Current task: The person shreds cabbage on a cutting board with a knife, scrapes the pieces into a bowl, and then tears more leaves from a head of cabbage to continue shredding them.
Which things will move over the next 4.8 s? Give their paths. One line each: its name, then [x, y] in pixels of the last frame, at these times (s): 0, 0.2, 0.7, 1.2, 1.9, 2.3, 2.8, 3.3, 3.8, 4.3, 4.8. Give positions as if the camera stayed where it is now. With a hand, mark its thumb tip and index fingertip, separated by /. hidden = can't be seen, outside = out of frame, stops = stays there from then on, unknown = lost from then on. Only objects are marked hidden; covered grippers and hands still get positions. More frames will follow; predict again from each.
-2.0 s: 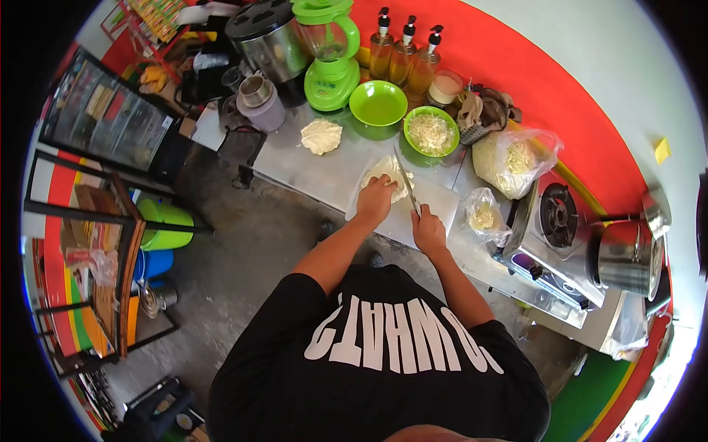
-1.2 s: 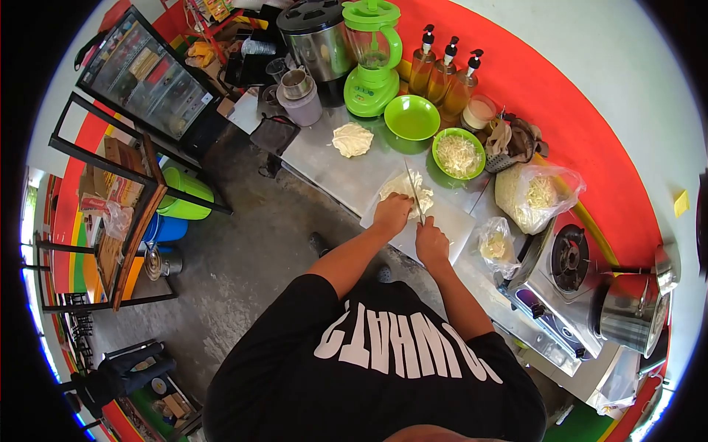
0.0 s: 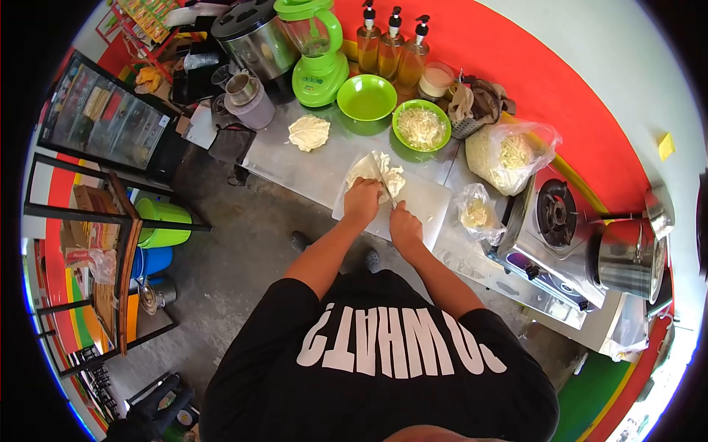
kitchen knife: [385, 183] [383, 181] [385, 185] [379, 176] [407, 205] [435, 224] [402, 205] [388, 205] [394, 198] stops
triangular cabbage leaf piece: [364, 172] [363, 172] [367, 173] [336, 155] [330, 156] stops
left hand: [379, 194]/[380, 188] [378, 193]/[379, 186] [373, 195]/[376, 184] [339, 176]/[344, 162] [381, 187]/[393, 180] [385, 195]/[394, 189] [386, 193]/[395, 191] [388, 194]/[391, 192] stops
right hand: [390, 211]/[400, 213] [391, 205]/[399, 205] [393, 215]/[402, 215] [381, 205]/[390, 204] [389, 228]/[395, 236] [413, 240]/[424, 244] [384, 227]/[389, 235] [372, 222]/[376, 230] [378, 221]/[383, 227] [378, 224]/[385, 230] [384, 229]/[392, 233]

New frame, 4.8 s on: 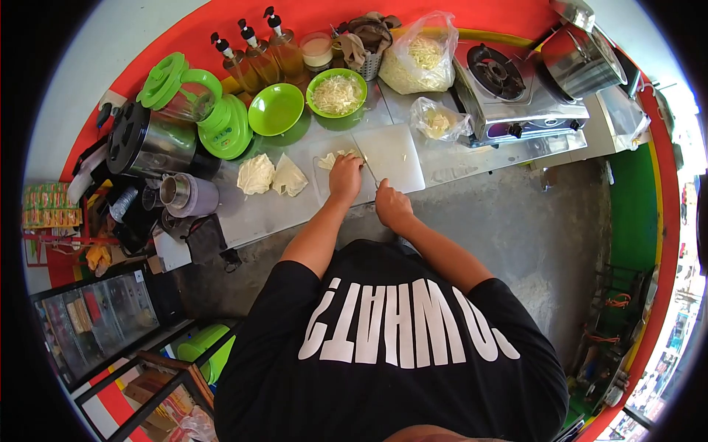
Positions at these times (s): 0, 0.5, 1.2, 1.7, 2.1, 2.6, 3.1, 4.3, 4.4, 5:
folded bunch of cabbage leaves: [340, 160] [339, 161] [341, 166] [341, 174] stops

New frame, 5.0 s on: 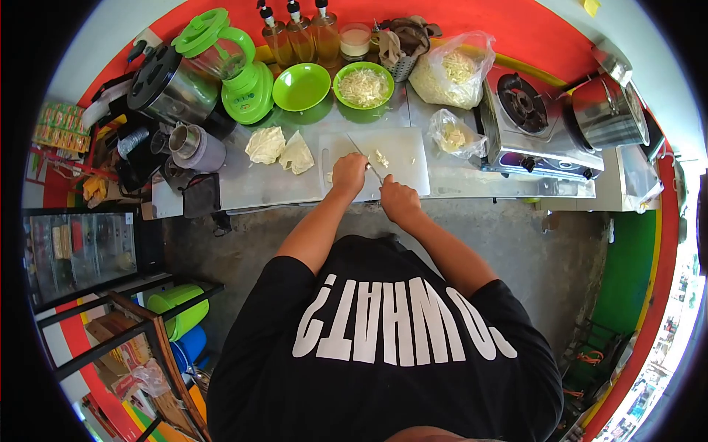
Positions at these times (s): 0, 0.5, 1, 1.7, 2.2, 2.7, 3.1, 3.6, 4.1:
left hand: [362, 167]/[362, 167] [362, 167]/[362, 169] [359, 167]/[360, 169] [358, 167]/[359, 169] [359, 168]/[360, 169] [358, 170]/[361, 171] [358, 173]/[359, 173] [358, 183]/[362, 172] [360, 180]/[357, 165]

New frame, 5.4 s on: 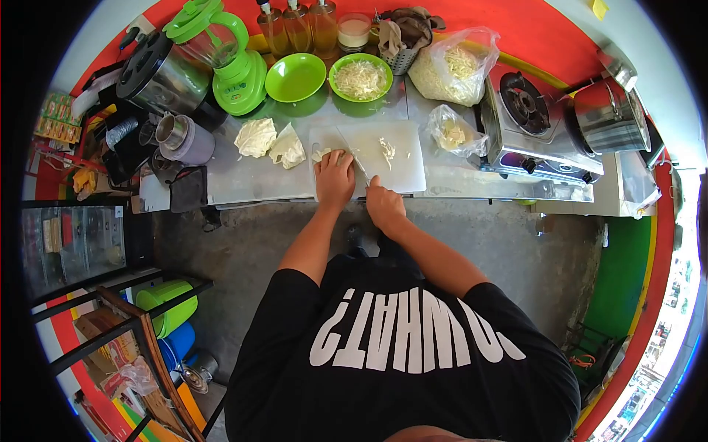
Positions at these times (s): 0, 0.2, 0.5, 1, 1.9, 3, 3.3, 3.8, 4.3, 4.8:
right hand: [366, 191]/[377, 191] [363, 184]/[375, 182] [364, 188]/[375, 185] [365, 188]/[372, 181] [365, 190]/[369, 179] [365, 198]/[368, 186] stops

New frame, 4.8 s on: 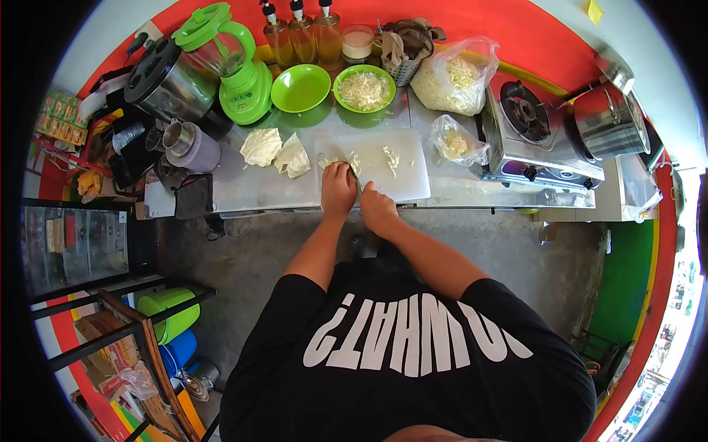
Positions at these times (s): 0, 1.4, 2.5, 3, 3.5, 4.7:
kitchen knife: [355, 173] [363, 167] [357, 172] [357, 172] [355, 170] [367, 166]
right hand: [368, 205]/[372, 195] [377, 195]/[386, 192] [371, 206]/[376, 197] [372, 207]/[376, 199] [371, 209]/[376, 198] [384, 198]/[388, 191]

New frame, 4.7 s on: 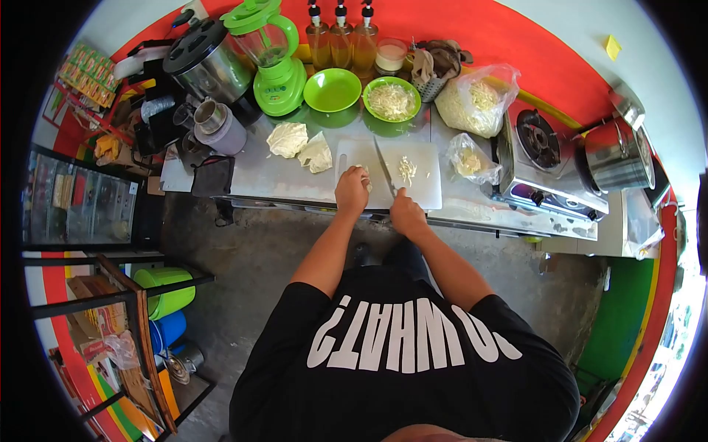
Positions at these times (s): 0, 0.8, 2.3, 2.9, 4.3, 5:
kitchen knife: [386, 171] [376, 175] [360, 164] [382, 168] [368, 171] [366, 165]
folded bunch of cabbage leaves: [358, 175] [359, 176] [356, 174] [356, 165] [352, 159] [352, 161]
left hand: [365, 182]/[365, 177] [365, 180]/[366, 177] [368, 179]/[368, 176] [366, 172]/[368, 165] [362, 166]/[361, 163] [361, 167]/[362, 163]
right hand: [398, 204]/[402, 198] [399, 194]/[397, 186] [389, 190]/[389, 182] [393, 202]/[401, 196] [375, 207]/[382, 198] [373, 204]/[379, 195]

